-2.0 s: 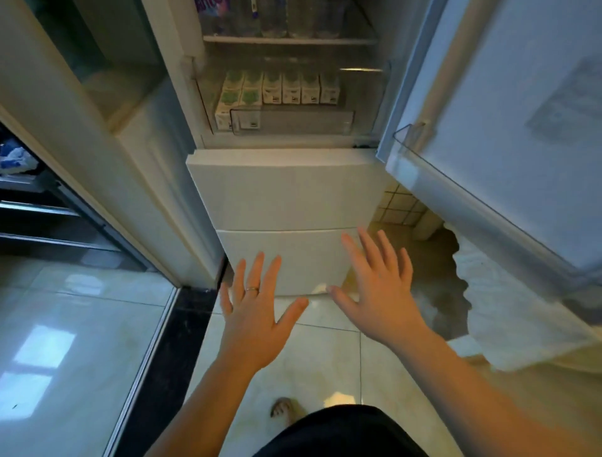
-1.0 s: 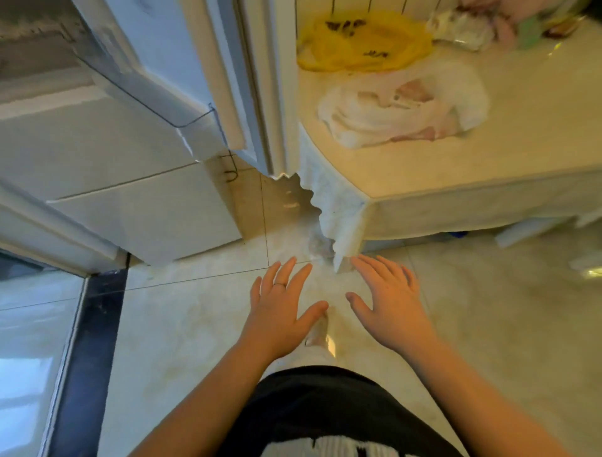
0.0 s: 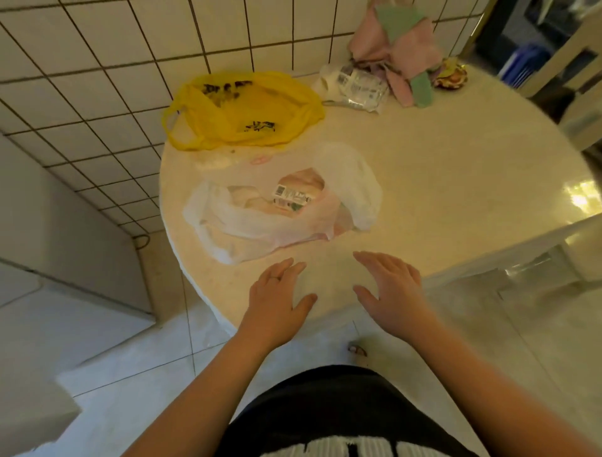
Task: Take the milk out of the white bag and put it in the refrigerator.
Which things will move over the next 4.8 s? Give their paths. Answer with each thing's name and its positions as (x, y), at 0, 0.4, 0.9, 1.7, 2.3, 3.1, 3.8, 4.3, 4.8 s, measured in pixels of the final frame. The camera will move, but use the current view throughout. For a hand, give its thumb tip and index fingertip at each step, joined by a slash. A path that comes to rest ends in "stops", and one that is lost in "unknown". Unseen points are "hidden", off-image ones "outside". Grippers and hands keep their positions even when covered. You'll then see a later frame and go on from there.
white and green milk carton: (293, 196) (293, 196) (293, 196) (293, 196) (293, 196) (304, 205) (310, 161) (293, 177) (300, 188)
white and green milk carton: hidden hidden hidden (338, 195) (332, 195) (330, 195) (352, 165) (362, 171) (362, 175)
white plastic bag: (282, 201) (282, 201) (295, 202) (319, 192) (316, 195) (316, 204) stops
left hand: (313, 290)/(303, 259) (330, 232)/(309, 212) (328, 224)/(302, 209) (351, 219)/(343, 213) (307, 202)/(297, 174) (299, 208)/(307, 198) (313, 167)/(300, 154) (276, 158)/(291, 162) (308, 163)/(305, 175)
right hand: (355, 283)/(354, 251) (351, 214)/(337, 178) (337, 208)/(306, 197) (369, 182)/(356, 185) (340, 209)/(332, 192) (327, 201)/(331, 187) (363, 158)/(363, 152) (375, 176)/(353, 179) (363, 179)/(345, 183)

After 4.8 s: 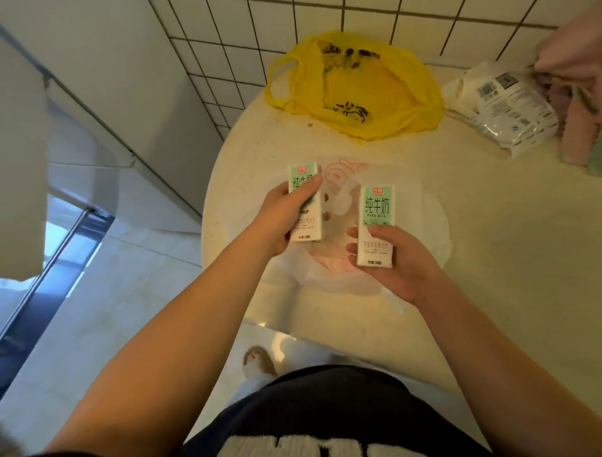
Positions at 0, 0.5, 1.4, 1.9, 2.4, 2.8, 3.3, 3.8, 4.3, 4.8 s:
white and green milk carton: (305, 202) (171, 335) outside outside outside outside outside outside outside outside
white and green milk carton: (376, 226) (246, 324) outside outside outside outside outside outside outside outside
left hand: (321, 180)/(320, 190) (189, 325)/(197, 307) outside outside outside outside outside outside outside outside
right hand: (368, 232)/(357, 222) (245, 314)/(242, 298) outside outside outside outside outside outside outside outside

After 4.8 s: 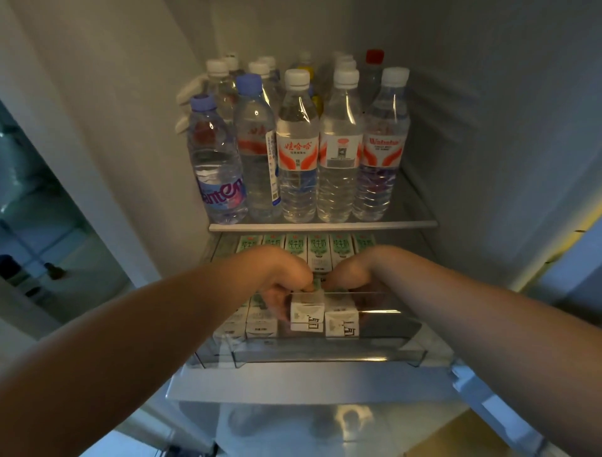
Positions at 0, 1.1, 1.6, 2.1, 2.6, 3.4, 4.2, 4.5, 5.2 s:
white and green milk carton: (308, 306) (294, 306) (293, 251) stops
white and green milk carton: (341, 312) (324, 305) (317, 251) stops
clear plastic fridge drawer: (325, 322) (325, 322) (325, 322) (325, 322) (337, 308) (326, 253) (328, 274) stops
left hand: (309, 290)/(301, 309) (301, 301)/(285, 276) (308, 248)/(297, 247) (282, 323)/(270, 293) (288, 322)/(269, 289) (286, 268)/(273, 236) (274, 375)/(251, 329) outside unknown
right hand: (325, 294)/(331, 303) (327, 298)/(327, 310) (339, 242)/(330, 234) (337, 336)/(343, 292) (335, 325)/(352, 277) (328, 271)/(337, 224) (308, 354)/(318, 304) outside unknown

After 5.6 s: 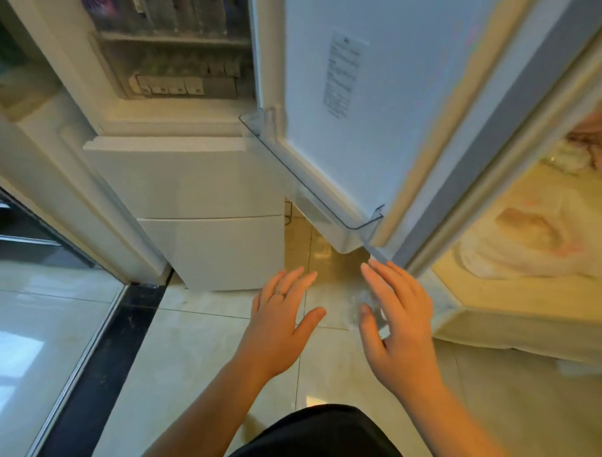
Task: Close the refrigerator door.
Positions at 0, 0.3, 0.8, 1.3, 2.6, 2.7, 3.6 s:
white refrigerator door: (404, 113) (404, 113) (362, 119) (230, 141) (178, 61) (181, 59) (192, 60)
left hand: (321, 306)/(314, 269) (404, 300)/(392, 263) (398, 287)/(390, 254) (269, 301)/(258, 275) (26, 163)/(35, 155) (29, 150)/(38, 145) (55, 106)/(66, 106)
right hand: (365, 302)/(365, 265) (448, 301)/(468, 254) (432, 296)/(464, 241) (316, 345)/(299, 293) (66, 194)/(45, 143) (68, 186)/(48, 134) (88, 163)/(80, 112)

